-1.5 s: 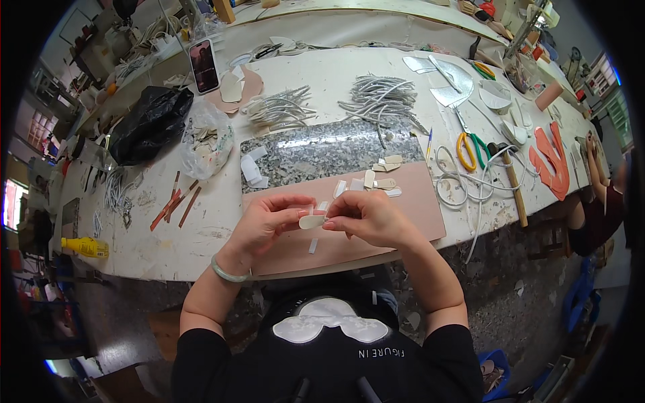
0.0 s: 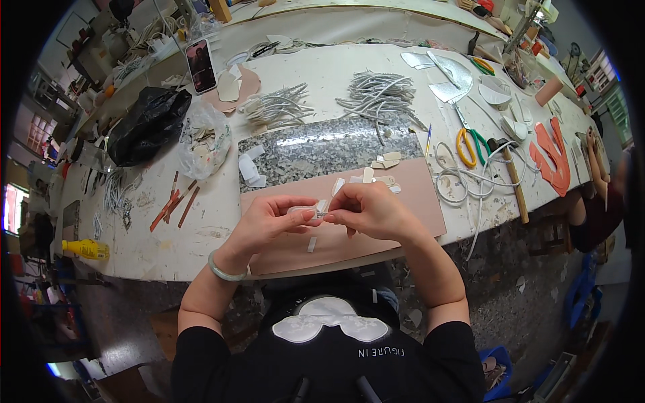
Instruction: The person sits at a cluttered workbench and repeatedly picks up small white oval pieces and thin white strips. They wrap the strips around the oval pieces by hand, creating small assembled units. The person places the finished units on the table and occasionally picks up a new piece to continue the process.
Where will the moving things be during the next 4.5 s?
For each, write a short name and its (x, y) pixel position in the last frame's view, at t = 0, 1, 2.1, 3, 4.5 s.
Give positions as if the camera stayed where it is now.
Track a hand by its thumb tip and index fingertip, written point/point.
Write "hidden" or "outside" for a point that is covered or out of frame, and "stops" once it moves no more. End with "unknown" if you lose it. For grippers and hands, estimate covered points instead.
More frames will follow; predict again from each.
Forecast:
small white oval piece with cord loop: (313, 217) (255, 123) hidden hidden hidden
small white oval piece: hidden hidden (352, 161) hidden (329, 188)
thin silver-white cord strip: hidden (378, 121) (416, 162) (335, 213) (358, 198)
left hand: (308, 212)/(315, 204) (262, 122)/(251, 118) (348, 158)/(348, 156) (319, 183)/(328, 181) (313, 195)/(321, 178)
right hand: (329, 216)/(335, 213) (380, 134)/(389, 133) (398, 171)/(391, 163) (337, 200)/(333, 183) (337, 204)/(340, 174)

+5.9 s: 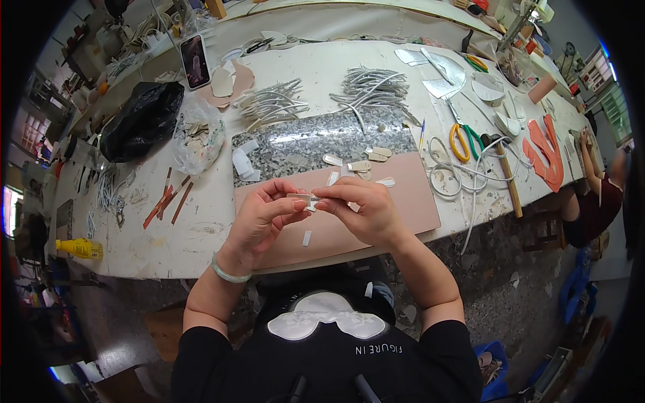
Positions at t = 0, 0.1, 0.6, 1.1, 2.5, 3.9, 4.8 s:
small white oval piece: (305, 200) (306, 200) (309, 202) (358, 170) (303, 211) hidden hidden
thin silver-white cord strip: (348, 205) (348, 204) (346, 207) (396, 187) (345, 205) hidden hidden
short white tape strip: hidden hidden (249, 147) (245, 149) (307, 204) hidden hidden
left hand: (298, 200)/(296, 191) (299, 200)/(295, 191) (304, 202)/(304, 187) (255, 154)/(250, 142) (292, 208)/(301, 195) (262, 108)/(264, 99) (240, 118)/(232, 105)
right hand: (321, 206)/(319, 194) (321, 206)/(318, 193) (325, 209)/(327, 202) (369, 184)/(366, 177) (322, 212)/(325, 204) (361, 170)/(364, 149) (353, 105)/(358, 102)

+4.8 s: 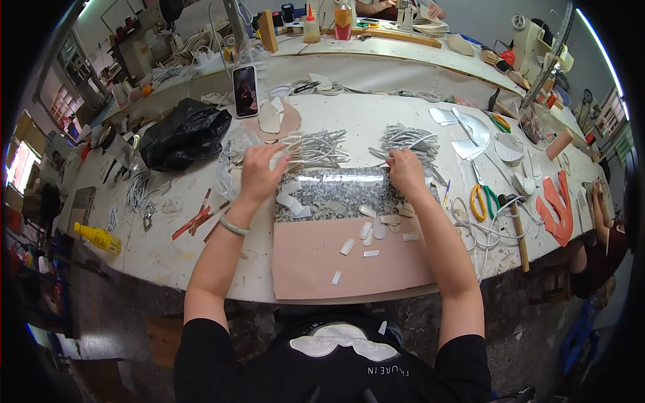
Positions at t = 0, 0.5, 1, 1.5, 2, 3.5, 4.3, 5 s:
thin silver-white cord strip: (386, 161) (410, 197) (409, 208) (409, 209) (407, 210) (413, 208) stops
left hand: (285, 158)/(280, 144) (235, 106)/(223, 103) (233, 89)/(237, 95) (243, 90)/(244, 92) (237, 88)/(245, 95) (236, 93)/(242, 96) (235, 98)/(241, 99) (235, 99)/(241, 100)
right hand: (388, 160)/(393, 157) (412, 187)/(409, 182) (409, 193)/(407, 191) (408, 195)/(405, 191) (406, 198)/(403, 192) (421, 190)/(418, 191) stops

